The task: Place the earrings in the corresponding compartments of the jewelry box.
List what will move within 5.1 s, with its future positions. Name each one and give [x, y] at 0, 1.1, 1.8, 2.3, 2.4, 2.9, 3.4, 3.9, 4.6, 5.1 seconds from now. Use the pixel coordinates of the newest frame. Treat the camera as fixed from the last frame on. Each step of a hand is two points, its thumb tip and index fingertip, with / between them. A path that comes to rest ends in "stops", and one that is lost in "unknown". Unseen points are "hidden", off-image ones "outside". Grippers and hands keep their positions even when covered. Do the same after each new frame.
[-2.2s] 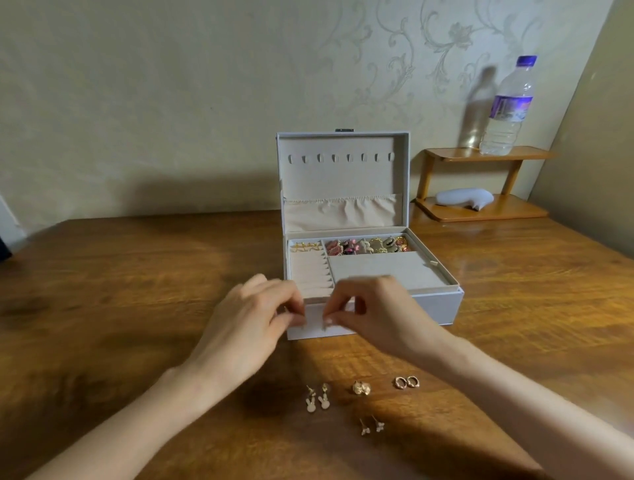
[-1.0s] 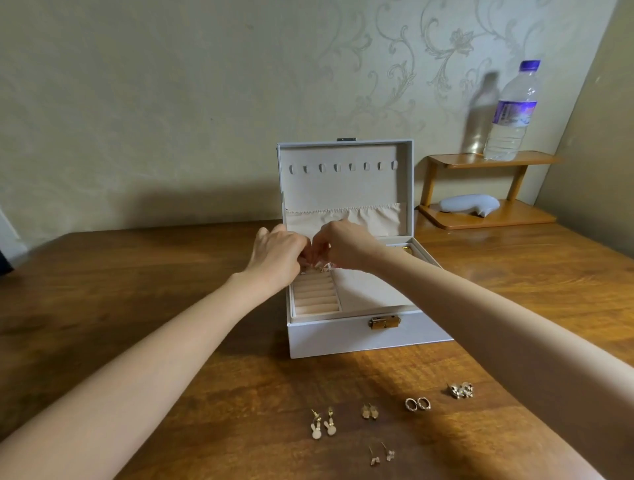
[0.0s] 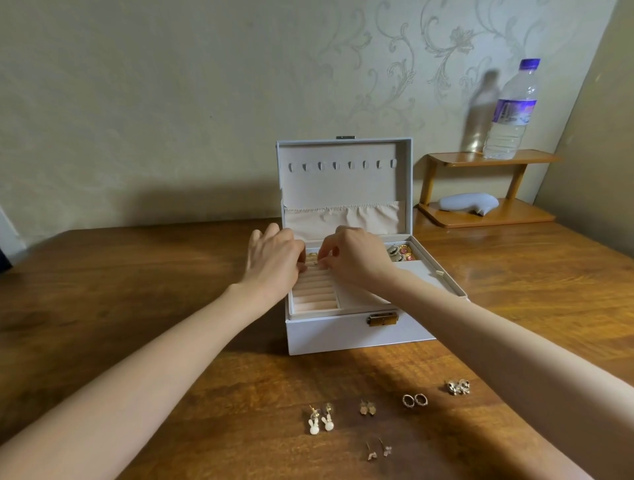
gold oval stud earring: [364, 409] [364, 409] [364, 409] [359, 382] [358, 376] [353, 346] [309, 261] [305, 264] hidden hidden
gold oval stud earring: [371, 409] [371, 409] [371, 409] [368, 381] [367, 376] [363, 347] [319, 259] [314, 262] [314, 267] [320, 266]
left hand: [306, 255]/[302, 251] [292, 251]/[306, 243] [351, 398]/[338, 369] [383, 405]/[366, 375] [382, 405]/[368, 380] [358, 350]/[356, 343] [315, 261]/[311, 256] [299, 256]/[304, 257] stops
right hand: [322, 257]/[318, 256] [333, 252]/[316, 246] [362, 406]/[357, 389] [369, 412]/[369, 396] [373, 407]/[374, 396] [378, 352]/[363, 349] [331, 263]/[325, 258] [318, 262]/[314, 260] [320, 265]/[315, 263] [322, 263]/[318, 263]

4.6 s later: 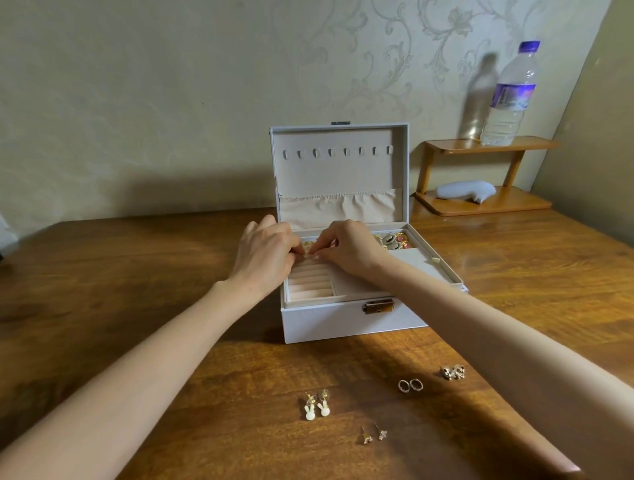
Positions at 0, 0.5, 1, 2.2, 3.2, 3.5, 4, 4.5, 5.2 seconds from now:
white bunny drop earring: [310, 410] [310, 410] [310, 410] [310, 410] [317, 415] [314, 411] [295, 266] stops
white bunny drop earring: [324, 407] [324, 407] [324, 407] [324, 407] [331, 408] [330, 402] [319, 265] [318, 264] [311, 262]
left hand: [297, 245]/[302, 242] [298, 247]/[300, 247] [297, 249]/[302, 247] [310, 357]/[299, 344] [314, 413]/[315, 406] [308, 402]/[312, 400] [296, 253]/[302, 255] [289, 250]/[303, 257] [296, 245]/[303, 246]
right hand: [316, 253]/[311, 251] [318, 252]/[314, 252] [329, 253]/[312, 256] [328, 310]/[316, 305] [322, 396]/[314, 386] [322, 389]/[315, 386] [318, 256]/[315, 255] [323, 254]/[311, 256] [309, 256]/[310, 250]

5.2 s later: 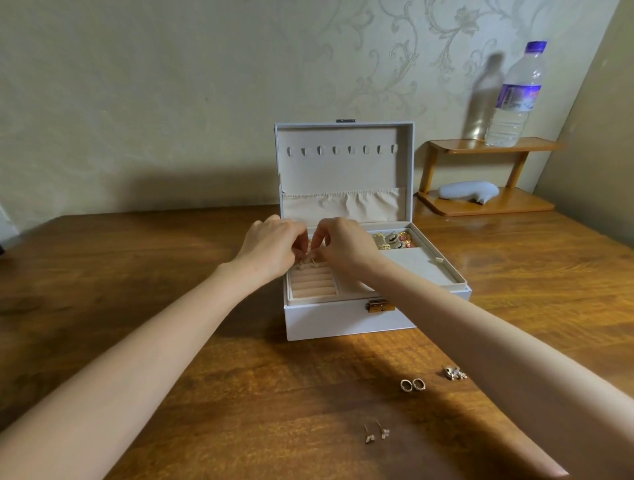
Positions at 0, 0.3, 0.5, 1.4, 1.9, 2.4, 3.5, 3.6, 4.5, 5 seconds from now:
small hoop earring: [406, 385] [406, 385] [406, 385] [406, 385] [406, 385] [406, 385] [407, 384] [408, 383] [312, 265] hidden
small hoop earring: [419, 384] [419, 384] [419, 384] [419, 384] [419, 384] [419, 384] [415, 385] [414, 383] [334, 263] [327, 264]
left hand: [299, 242]/[306, 244] [303, 247]/[304, 243] [301, 249]/[304, 243] [299, 245]/[304, 245] [294, 246]/[303, 247] [290, 250]/[309, 248] [415, 376]/[405, 354] [419, 372]/[406, 355] [314, 262]/[312, 256] [301, 255]/[303, 257]
right hand: [312, 254]/[312, 248] [317, 252]/[314, 247] [316, 255]/[310, 252] [317, 259]/[313, 257] [319, 257]/[312, 258] [322, 255]/[309, 253] [409, 388]/[405, 368] [408, 384]/[403, 369] [338, 262]/[336, 260] [322, 262]/[318, 264]

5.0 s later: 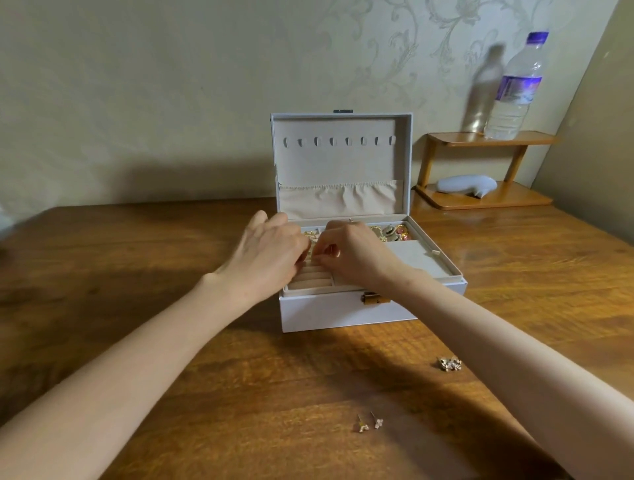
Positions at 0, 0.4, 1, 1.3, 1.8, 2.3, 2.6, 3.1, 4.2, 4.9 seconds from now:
small hoop earring: [323, 256] [318, 258] [316, 263] stops
tiny flower stud earring: [363, 427] [363, 427] [363, 427] [363, 427] [363, 427] [366, 425] [368, 424] [325, 276] [304, 265] [303, 271]
tiny flower stud earring: [378, 423] [378, 423] [378, 423] [378, 423] [378, 423] [376, 426] [373, 421] [338, 289] [316, 257] [310, 269]
left hand: [297, 247]/[299, 249] [292, 255]/[303, 243] [280, 264]/[305, 252] [281, 262]/[308, 250] [317, 299]/[326, 289] [387, 444]/[362, 428] [381, 432]/[360, 424] [328, 277]/[325, 274] [302, 262]/[297, 266] [302, 268]/[298, 269]
right hand: [318, 254]/[314, 256] [331, 256]/[319, 254] [326, 263]/[328, 273] [326, 265]/[332, 279] [344, 287]/[335, 271] [371, 437]/[371, 417] [368, 419]/[377, 415] [345, 293]/[337, 288] [319, 255]/[317, 254] [311, 266]/[313, 265]

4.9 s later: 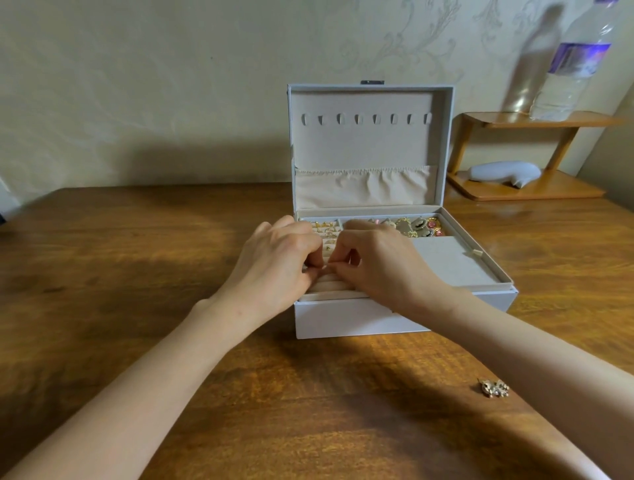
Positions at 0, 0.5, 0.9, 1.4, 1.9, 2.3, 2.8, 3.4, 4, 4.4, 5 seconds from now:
jeweled cluster earring: [488, 389] [488, 389] [488, 389] [488, 389] [488, 389] [486, 390] [329, 266] [328, 273] [325, 274] stops
jeweled cluster earring: [502, 388] [502, 388] [502, 388] [502, 388] [502, 388] [492, 393] [445, 371] [340, 272] [337, 274] stops
left hand: [321, 265]/[317, 268] [319, 266]/[318, 269] [326, 266]/[326, 267] [312, 250]/[317, 237] [510, 392]/[503, 347] [488, 375]/[488, 370] [334, 264]/[333, 262] [329, 271]/[334, 272] [320, 264]/[330, 268] [323, 264]/[326, 267] [315, 261]/[321, 266]
right hand: [331, 264]/[333, 263] [343, 267]/[330, 264] [364, 264]/[341, 258] [427, 283]/[405, 265] [505, 408]/[495, 382] [493, 396]/[493, 388] [444, 374]/[439, 372] [342, 272]/[337, 269] [333, 270]/[336, 271] [352, 275]/[339, 267] [329, 275]/[332, 271]

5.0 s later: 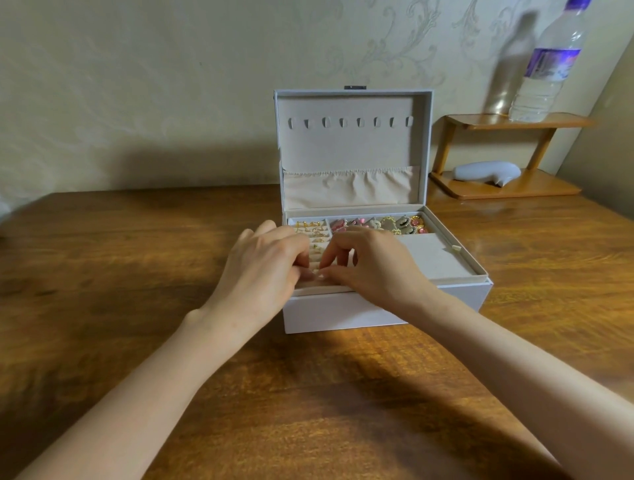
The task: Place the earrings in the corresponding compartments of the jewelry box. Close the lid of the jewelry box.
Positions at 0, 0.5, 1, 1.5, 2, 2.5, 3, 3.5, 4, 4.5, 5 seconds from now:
jeweled cluster earring: [310, 274] [307, 273] [308, 273] [314, 271] [309, 235] [312, 241] [317, 247] [312, 273] [310, 277] [307, 275] hidden
left hand: [301, 259]/[307, 263] [304, 258]/[311, 255] [309, 261]/[311, 262] [317, 263]/[316, 262] [308, 229]/[308, 231] [308, 234]/[311, 234] [328, 248]/[322, 240] [323, 269]/[315, 267] [315, 272]/[315, 269] [295, 245]/[300, 237] [307, 261]/[318, 261]
right hand: [316, 272]/[318, 267] [329, 271]/[314, 268] [350, 267]/[324, 265] [345, 265]/[327, 275] [320, 259]/[315, 238] [312, 251]/[317, 239] [315, 256]/[319, 243] [350, 238]/[342, 234] [348, 243]/[337, 240] [319, 269]/[325, 265] [324, 273]/[321, 267]

